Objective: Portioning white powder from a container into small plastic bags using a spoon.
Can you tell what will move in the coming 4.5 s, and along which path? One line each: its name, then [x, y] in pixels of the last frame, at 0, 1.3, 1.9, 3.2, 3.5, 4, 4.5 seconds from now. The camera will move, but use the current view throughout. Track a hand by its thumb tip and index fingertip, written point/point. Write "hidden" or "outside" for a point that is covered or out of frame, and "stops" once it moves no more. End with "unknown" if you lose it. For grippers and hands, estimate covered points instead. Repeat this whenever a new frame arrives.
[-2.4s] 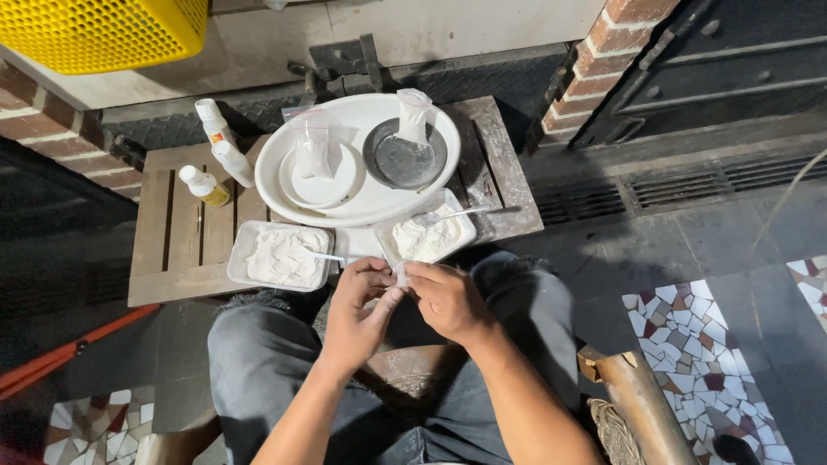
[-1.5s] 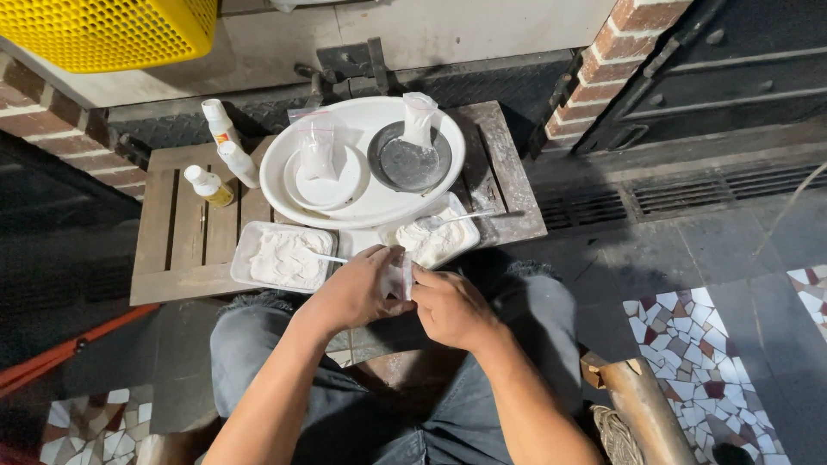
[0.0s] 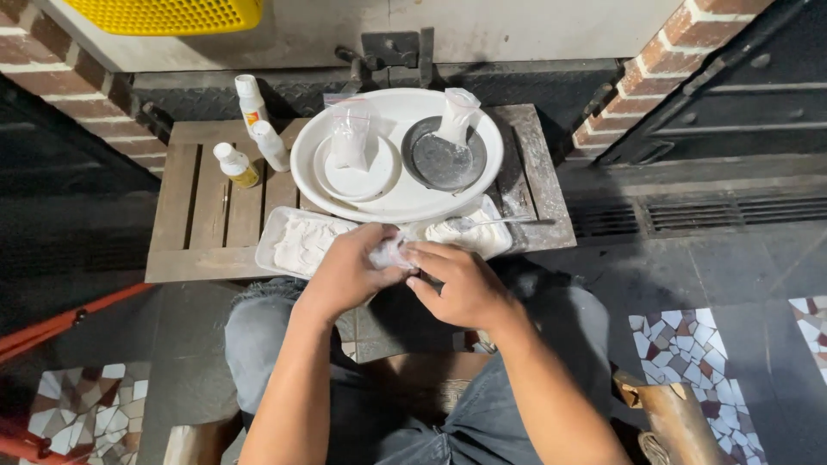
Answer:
small clear plastic zip bag: [392, 254] [252, 242] [273, 237] [297, 224] [294, 222] [273, 212] [249, 212]
rectangular plastic container of white powder: [305, 243] [314, 244] [322, 241] stops
left hand: [402, 274]/[398, 235] [265, 225]/[240, 231] [287, 227]/[265, 228] [324, 237]/[299, 199] [319, 238]/[299, 196] [299, 210]/[271, 190] [268, 202]/[252, 192]
right hand: [410, 274]/[403, 262] [340, 261]/[360, 277] [348, 258]/[357, 274] [302, 226]/[319, 231] [292, 233]/[309, 239] [352, 238]/[370, 225] [368, 246]/[377, 236]

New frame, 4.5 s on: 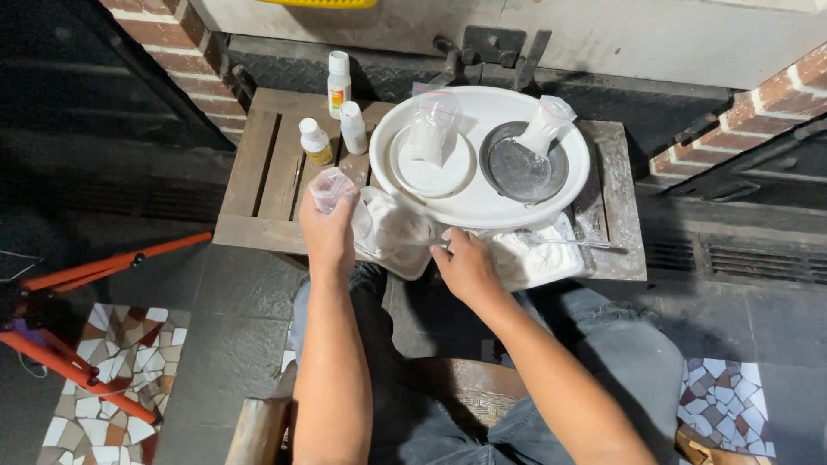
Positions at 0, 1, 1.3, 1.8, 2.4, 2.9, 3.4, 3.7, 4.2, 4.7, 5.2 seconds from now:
small clear plastic zip bag: [337, 198] [338, 192] [352, 193] [366, 198] [379, 193] [380, 193] [380, 192] [381, 194] [405, 212] [405, 212] [395, 201]
white plastic spoon: [419, 242] [407, 246] [418, 247] [429, 243] [432, 229] [431, 227] [435, 224] [453, 221] [466, 210] [457, 220] [438, 245]
left hand: [358, 192]/[343, 177] [372, 181]/[344, 170] [383, 188]/[352, 173] [393, 195]/[369, 179] [407, 189]/[384, 173] [407, 191]/[380, 175] [408, 194]/[382, 175] [406, 194]/[386, 175] [415, 227]/[409, 188] [419, 224]/[407, 188] [417, 204]/[394, 179]
right hand: [436, 249]/[446, 239] [402, 244]/[399, 242] [414, 244]/[413, 246] [433, 246]/[433, 245] [434, 242]/[437, 238] [432, 238]/[431, 233] [444, 228]/[445, 227] [478, 217]/[472, 219] [498, 211]/[492, 215] [474, 238]/[471, 236] [448, 248]/[446, 247]

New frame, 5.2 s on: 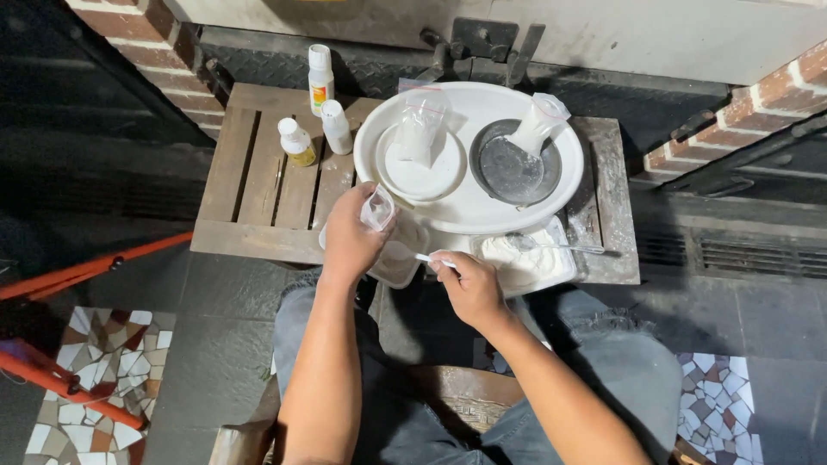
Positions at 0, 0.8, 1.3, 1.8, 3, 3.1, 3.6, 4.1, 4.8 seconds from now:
small clear plastic zip bag: [377, 209] [378, 210] [375, 210] [404, 229] [345, 212] [344, 213] [351, 205] [360, 203] [401, 226]
white plastic spoon: [423, 257] [427, 249] [448, 232] [421, 248] [424, 244] [420, 249] [427, 245] [440, 236] [419, 243]
left hand: [401, 212]/[376, 185] [400, 212]/[377, 187] [389, 220]/[370, 189] [407, 251]/[406, 208] [360, 186]/[348, 178] [355, 183]/[348, 174] [382, 197]/[356, 182] [390, 204]/[365, 186] [405, 240]/[401, 197]
right hand: [433, 258]/[432, 257] [432, 250]/[432, 249] [477, 231]/[470, 231] [433, 260]/[430, 259] [436, 252]/[435, 251] [429, 257]/[427, 255] [436, 253]/[436, 252] [469, 234]/[462, 234] [434, 267]/[430, 264]

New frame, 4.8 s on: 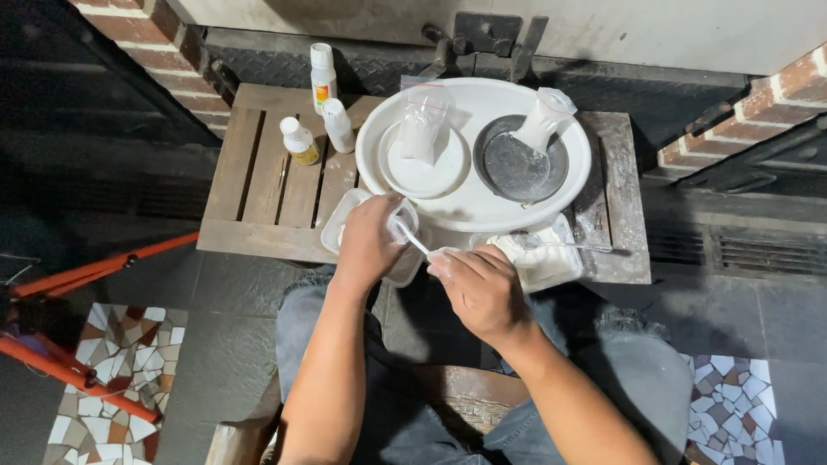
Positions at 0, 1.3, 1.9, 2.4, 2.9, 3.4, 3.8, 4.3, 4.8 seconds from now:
small clear plastic zip bag: [402, 223] [365, 203] [386, 216] [385, 220] [341, 205] [350, 200] [354, 200] [377, 210] [407, 228]
white plastic spoon: [416, 242] [433, 242] [456, 228] [435, 237] [424, 248] [426, 247] [430, 243] [458, 227] [415, 250]
left hand: [407, 238]/[402, 195] [391, 204]/[369, 186] [395, 230]/[385, 192] [398, 235]/[387, 196] [371, 195]/[343, 177] [385, 198]/[359, 182] [380, 200]/[360, 186] [387, 225]/[373, 197] [411, 249]/[406, 204]
right hand: [431, 265]/[428, 263] [444, 245]/[446, 244] [491, 230]/[485, 230] [456, 254]/[453, 248] [439, 249]/[440, 249] [436, 252]/[436, 252] [442, 247]/[443, 246] [491, 232]/[485, 230] [427, 269]/[424, 268]

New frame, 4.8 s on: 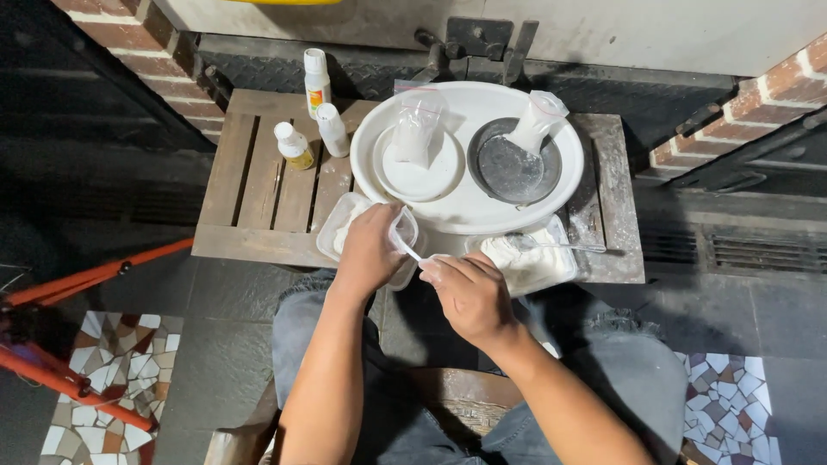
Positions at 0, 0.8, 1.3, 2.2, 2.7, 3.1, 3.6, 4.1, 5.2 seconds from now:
small clear plastic zip bag: [403, 230] [341, 205] [340, 201] [340, 203] [336, 202] [337, 203] [344, 203] [355, 203] [380, 215]
white plastic spoon: [411, 252] [402, 246] [397, 247] [404, 251] [400, 255] [409, 248] [413, 244] [416, 244] [455, 223]
left hand: [408, 251]/[402, 206] [367, 202]/[343, 190] [365, 198]/[342, 190] [367, 203]/[343, 192] [367, 201]/[340, 189] [368, 201]/[341, 188] [373, 202]/[348, 189] [384, 201]/[358, 187] [393, 222]/[372, 194]
right hand: [424, 270]/[420, 269] [411, 265]/[408, 259] [406, 269]/[404, 258] [417, 263]/[417, 260] [415, 265]/[411, 261] [424, 255]/[422, 254] [427, 248]/[427, 248] [430, 245]/[429, 244] [496, 224]/[480, 223]

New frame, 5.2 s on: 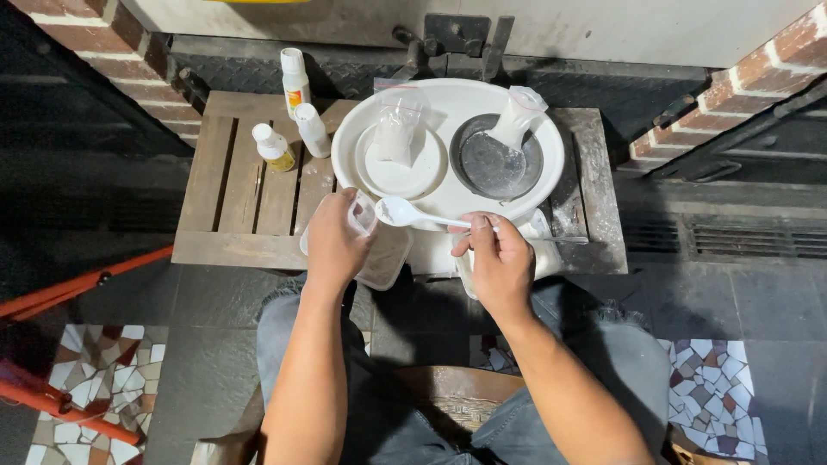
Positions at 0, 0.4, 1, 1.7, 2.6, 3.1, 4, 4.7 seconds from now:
small clear plastic zip bag: [362, 214] [376, 224] [332, 203] [336, 205] [361, 217] [341, 208] [346, 211] [382, 227]
white plastic spoon: [437, 220] [405, 241] [395, 249] [408, 236] [419, 231] [410, 238] [414, 238] [396, 243]
left hand: [376, 220]/[353, 193] [390, 237]/[372, 198] [355, 203]/[333, 200] [357, 204]/[336, 198] [375, 226]/[355, 194] [365, 210]/[342, 199] [365, 217]/[340, 193] [390, 249]/[378, 203]
right hand: [478, 218]/[462, 219] [422, 257]/[418, 249] [408, 252]/[405, 247] [433, 234]/[428, 234] [447, 243]/[441, 237] [426, 242]/[425, 240] [435, 234]/[432, 234] [410, 259]/[407, 253]

